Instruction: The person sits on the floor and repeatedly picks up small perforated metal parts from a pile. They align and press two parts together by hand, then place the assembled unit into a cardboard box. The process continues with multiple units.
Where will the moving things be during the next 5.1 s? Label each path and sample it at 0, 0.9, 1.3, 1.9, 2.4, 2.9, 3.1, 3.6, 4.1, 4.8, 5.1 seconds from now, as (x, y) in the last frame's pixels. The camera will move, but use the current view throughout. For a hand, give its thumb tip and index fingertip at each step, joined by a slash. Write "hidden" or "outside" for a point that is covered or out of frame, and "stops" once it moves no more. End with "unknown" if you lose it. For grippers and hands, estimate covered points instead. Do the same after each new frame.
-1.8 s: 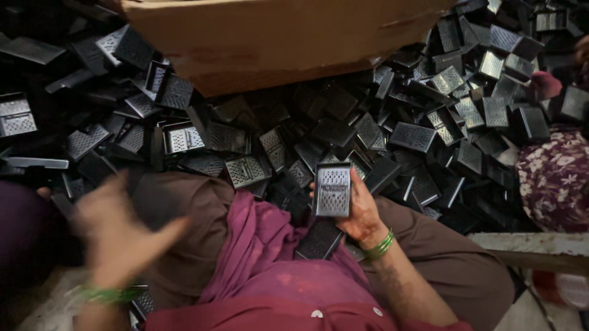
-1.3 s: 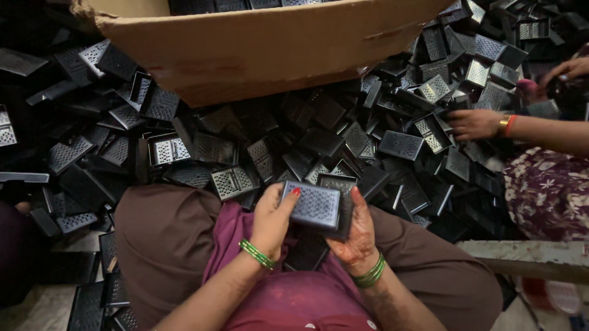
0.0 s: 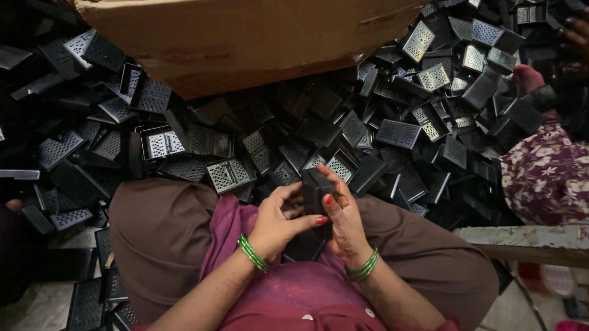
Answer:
black tray with perforated metal insert: (323, 195) (322, 197) (319, 202) (286, 199) (274, 171) hidden hidden hidden hidden hidden hidden
black perforated cover: (311, 195) (312, 197) (311, 202) (282, 197) (270, 170) hidden hidden hidden hidden hidden hidden
black tray with perforated metal insert: hidden hidden hidden hidden hidden hidden hidden hidden (266, 211) (270, 290) (255, 239)
left hand: (319, 220)/(305, 185) (322, 229)/(307, 191) (318, 221)/(303, 187) (285, 183)/(269, 180) (258, 137)/(241, 140) (256, 44)/(243, 31) (281, 199)/(292, 180) (275, 202)/(277, 198) (257, 194)/(257, 193) (259, 302)/(275, 278) (243, 229)/(271, 231)
right hand: (328, 198)/(321, 167) (325, 204)/(322, 175) (328, 198)/(317, 173) (291, 221)/(291, 196) (315, 200)/(311, 181) (315, 196)/(320, 184) (321, 209)/(331, 203) (307, 230)/(317, 203) (310, 191)/(314, 182) (346, 102)/(371, 99) (352, 101)/(368, 113)

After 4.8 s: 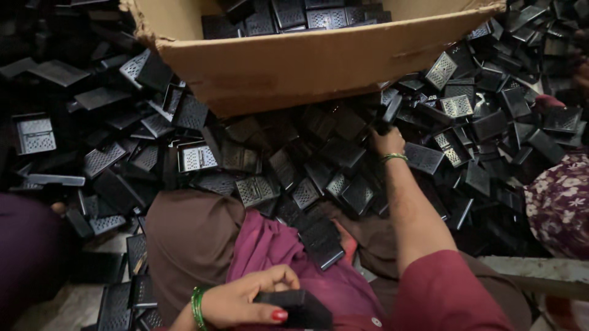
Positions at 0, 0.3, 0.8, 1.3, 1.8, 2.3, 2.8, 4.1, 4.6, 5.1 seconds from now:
black tray with perforated metal insert: (294, 308) (279, 256) (273, 217) (266, 202) (276, 197) (283, 201) (287, 200) hidden hidden hidden
black perforated cover: hidden hidden (385, 119) (339, 154) (282, 197) (295, 201) (294, 200) hidden hidden hidden
black perforated cover: hidden hidden hidden hidden hidden hidden hidden hidden (363, 181) (396, 183)
left hand: (285, 320)/(299, 296) (269, 245)/(294, 249) (260, 204)/(284, 206) (250, 192)/(275, 192) (284, 210)/(283, 193) (291, 221)/(288, 191) (288, 223)/(288, 194) unknown
right hand: (368, 124)/(392, 122) (374, 124)/(389, 135) (376, 127)/(385, 129) (347, 175)/(354, 168) (293, 221)/(299, 208) (297, 225)/(300, 185) (292, 231)/(298, 181) (327, 165)/(342, 142) (358, 194)/(372, 168) (403, 178)/(396, 165)

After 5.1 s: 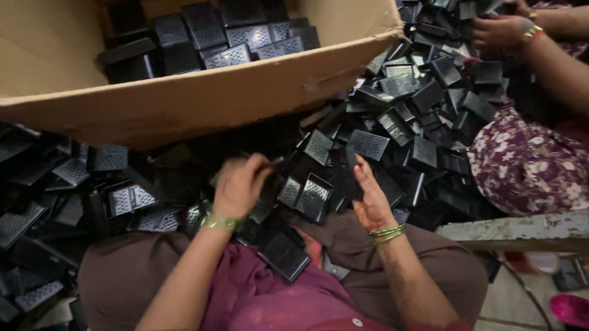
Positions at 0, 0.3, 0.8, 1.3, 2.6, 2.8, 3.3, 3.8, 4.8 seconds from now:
black perforated cover: (351, 175) (296, 204) (291, 198) (299, 203) (277, 212) (279, 219) (264, 123) hidden hidden
black tray with perforated metal insert: (265, 175) (279, 204) (283, 198) (290, 205) (274, 215) (276, 221) (261, 127) hidden hidden
left hand: (265, 170)/(265, 166) (266, 187)/(264, 182) (294, 206)/(282, 183) (300, 233)/(284, 186) (291, 221)/(259, 199) (280, 212)/(261, 208) (259, 145)/(226, 130) unknown
right hand: (355, 169)/(347, 156) (303, 203)/(291, 187) (298, 218)/(298, 183) (298, 238)/(304, 188) (291, 243)/(292, 210) (294, 237)/(289, 213) (299, 229)/(292, 203) (305, 212)/(300, 194) (297, 198)/(324, 155)

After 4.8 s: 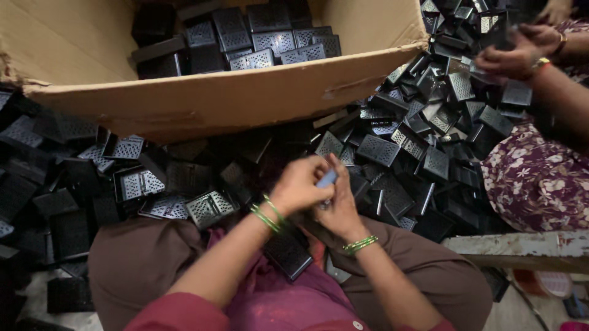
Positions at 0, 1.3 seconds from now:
left hand: (327, 184)/(324, 169) (322, 220)/(310, 182)
right hand: (306, 198)/(336, 157) (356, 181)/(328, 174)

